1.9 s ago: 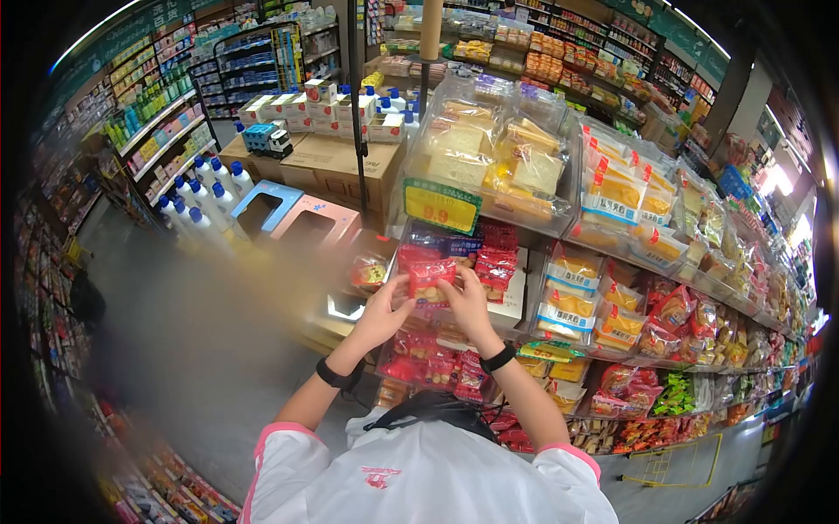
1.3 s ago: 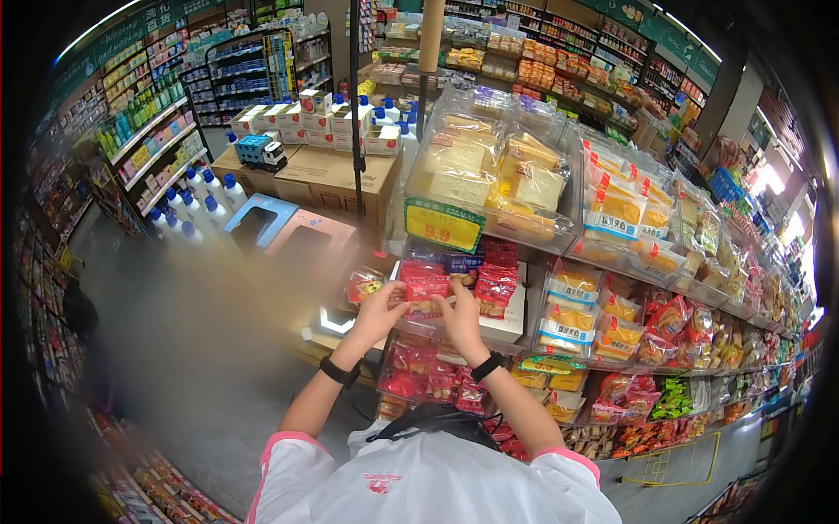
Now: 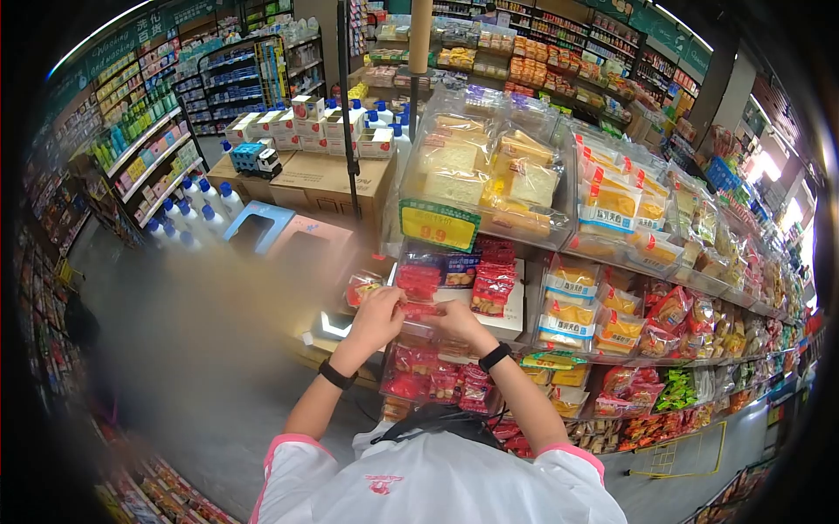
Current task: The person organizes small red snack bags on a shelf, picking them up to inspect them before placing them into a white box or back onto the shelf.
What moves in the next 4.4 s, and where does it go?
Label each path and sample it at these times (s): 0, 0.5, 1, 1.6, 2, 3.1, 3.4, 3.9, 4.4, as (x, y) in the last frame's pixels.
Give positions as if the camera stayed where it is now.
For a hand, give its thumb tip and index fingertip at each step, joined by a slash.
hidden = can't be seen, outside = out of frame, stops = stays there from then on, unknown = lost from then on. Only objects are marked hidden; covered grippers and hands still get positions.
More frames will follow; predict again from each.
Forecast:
red snack bag: hidden hidden hidden (446, 376) (443, 381) (466, 309) (459, 305) (447, 302) (446, 302)
left hand: (398, 308)/(404, 299) (392, 295)/(400, 287) (397, 295)/(398, 292) (392, 341)/(388, 349) (416, 367)/(413, 363) (398, 323)/(399, 303) stops
right hand: (424, 320)/(431, 318) (423, 307)/(429, 298) (426, 314)/(435, 305) (464, 375)/(465, 371) (437, 379)/(436, 375) (479, 321)/(480, 296) (472, 316)/(471, 296) (460, 311)/(460, 295) (457, 306)/(459, 293)

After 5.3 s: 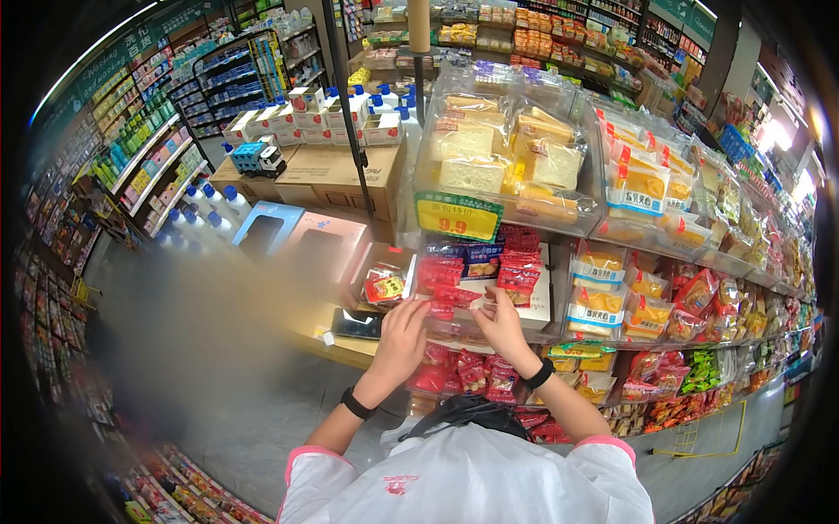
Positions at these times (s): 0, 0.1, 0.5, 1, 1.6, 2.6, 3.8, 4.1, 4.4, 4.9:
red snack bag: (455, 299) (454, 299) (447, 301) (438, 304) stops
red snack bag: hidden hidden hidden hidden hidden (467, 371) (384, 409) (393, 405) (385, 400) (388, 395)
right hand: (475, 310)/(484, 293) (479, 319)/(486, 302) (465, 321)/(467, 305) (462, 309)/(459, 289) (489, 320)/(484, 301) (515, 415)/(513, 409) (501, 381)/(506, 359) (498, 382)/(504, 359) (492, 381)/(505, 358) (492, 384)/(495, 370)

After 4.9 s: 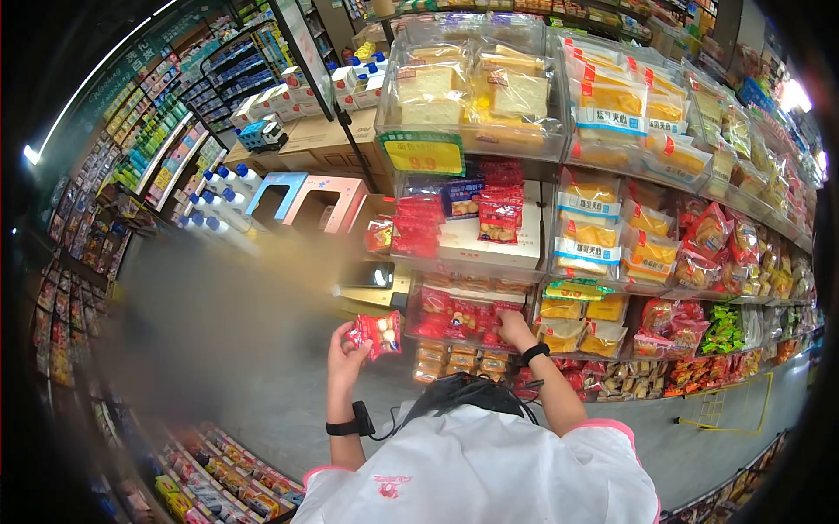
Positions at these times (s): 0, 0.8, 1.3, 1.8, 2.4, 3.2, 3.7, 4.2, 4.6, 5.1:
red snack bag: (375, 334) (446, 323) (460, 323) (458, 310) (456, 343) (451, 327) (443, 303) (438, 293) hidden hidden
bunch of red snack bags: (488, 325) (500, 309) (494, 330) (478, 352) (475, 321) (490, 305) (481, 307) (465, 308) stops
left hand: (369, 342)/(351, 324) (426, 321)/(439, 316) (442, 321)/(450, 310) (442, 322)/(445, 315) (447, 323)/(453, 313) (456, 337)/(470, 324) (453, 314)/(464, 301) (443, 302)/(458, 294) (442, 305)/(461, 298) (467, 348)/(454, 287)
right hand: (493, 331)/(497, 317) (516, 303)/(508, 293) (502, 320)/(497, 311) (483, 336)/(480, 326) (481, 313)/(476, 307) (504, 297)/(495, 294) (491, 310)/(498, 282) (475, 319)/(479, 327) (475, 318)/(485, 295) (460, 346)/(494, 284)

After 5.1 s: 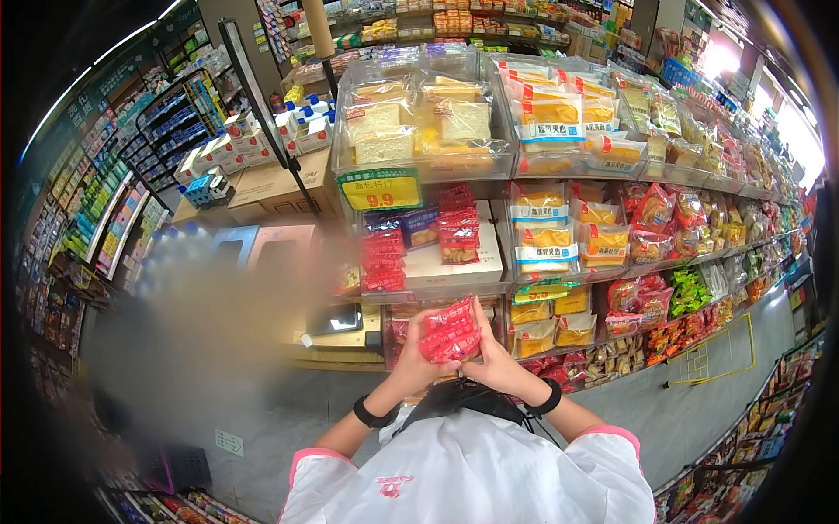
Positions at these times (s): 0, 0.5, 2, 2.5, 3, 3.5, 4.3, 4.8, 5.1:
bunch of red snack bags: (450, 331) (459, 332) (463, 255) (460, 259) (461, 264) (461, 262) stops
left hand: (462, 365)/(436, 312) (459, 350)/(450, 323) (449, 270)/(443, 243) (446, 274)/(432, 259) (441, 267)/(440, 262) (437, 274)/(443, 266) (449, 279)/(443, 276) (428, 266)/(424, 242) (431, 265)/(420, 236)
right hand: (456, 364)/(473, 300) (453, 358)/(469, 313) (466, 277)/(484, 242) (479, 263)/(487, 257) (476, 271)/(486, 257) (473, 279)/(477, 263) (474, 279)/(481, 263) (481, 253)/(487, 224) (475, 249)/(489, 233)

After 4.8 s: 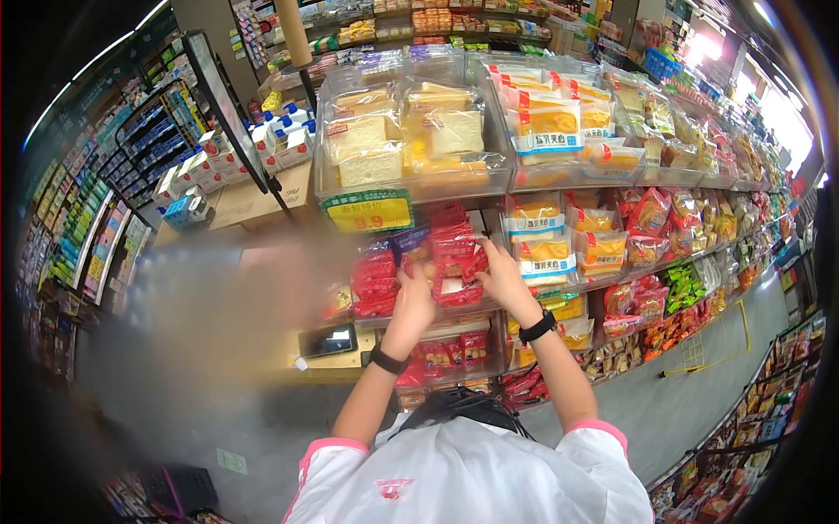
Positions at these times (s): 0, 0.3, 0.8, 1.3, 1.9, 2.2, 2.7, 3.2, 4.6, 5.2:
left hand: (424, 288)/(418, 263) (426, 285)/(412, 257) (415, 271)/(414, 261) (427, 263)/(426, 256) (435, 264)/(424, 245) (441, 279)/(434, 266) (436, 291)/(435, 284) (444, 304)/(435, 269) (441, 259)/(427, 249) (449, 291)/(442, 279)
right hand: (478, 271)/(483, 241) (471, 267)/(485, 250) (473, 264)/(489, 251) (476, 261)/(490, 246) (477, 278)/(482, 258) (474, 280)/(474, 272) (475, 277)/(482, 295) (475, 301)/(485, 254) (476, 261)/(479, 248) (472, 265)/(475, 261)

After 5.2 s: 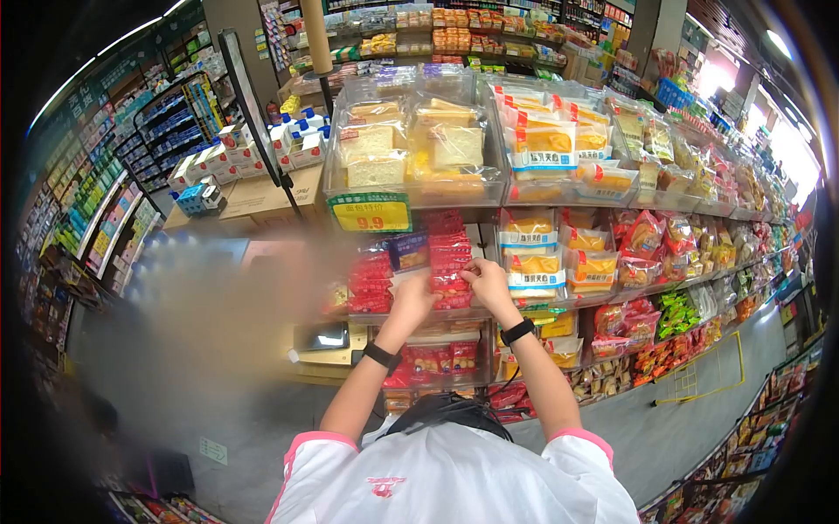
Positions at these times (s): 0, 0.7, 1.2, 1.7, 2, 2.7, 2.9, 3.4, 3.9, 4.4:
red snack bag: hidden (427, 362) (427, 362) (425, 361) (416, 359) (384, 383) (391, 377) (399, 366) (392, 376) (385, 389)
red snack bag: hidden (462, 356) (462, 356) (453, 357) (451, 359) (443, 358) (437, 359) (430, 361) (415, 373) (408, 389)
left hand: (440, 295)/(434, 283) (423, 301)/(419, 294) (419, 373)/(415, 377) (421, 367)/(419, 371) (420, 365)/(417, 371) (366, 394)/(371, 396) (373, 389)/(375, 390) (406, 387)/(405, 374) (416, 384)/(407, 357) (417, 389)/(403, 359)
right hand: (464, 272)/(467, 269) (484, 306)/(485, 301) (461, 364)/(464, 361) (445, 362)/(450, 357) (445, 365)/(457, 359) (440, 360)/(443, 362) (439, 359)/(441, 358) (439, 358)/(425, 348) (429, 374)/(431, 338) (431, 386)/(424, 348)

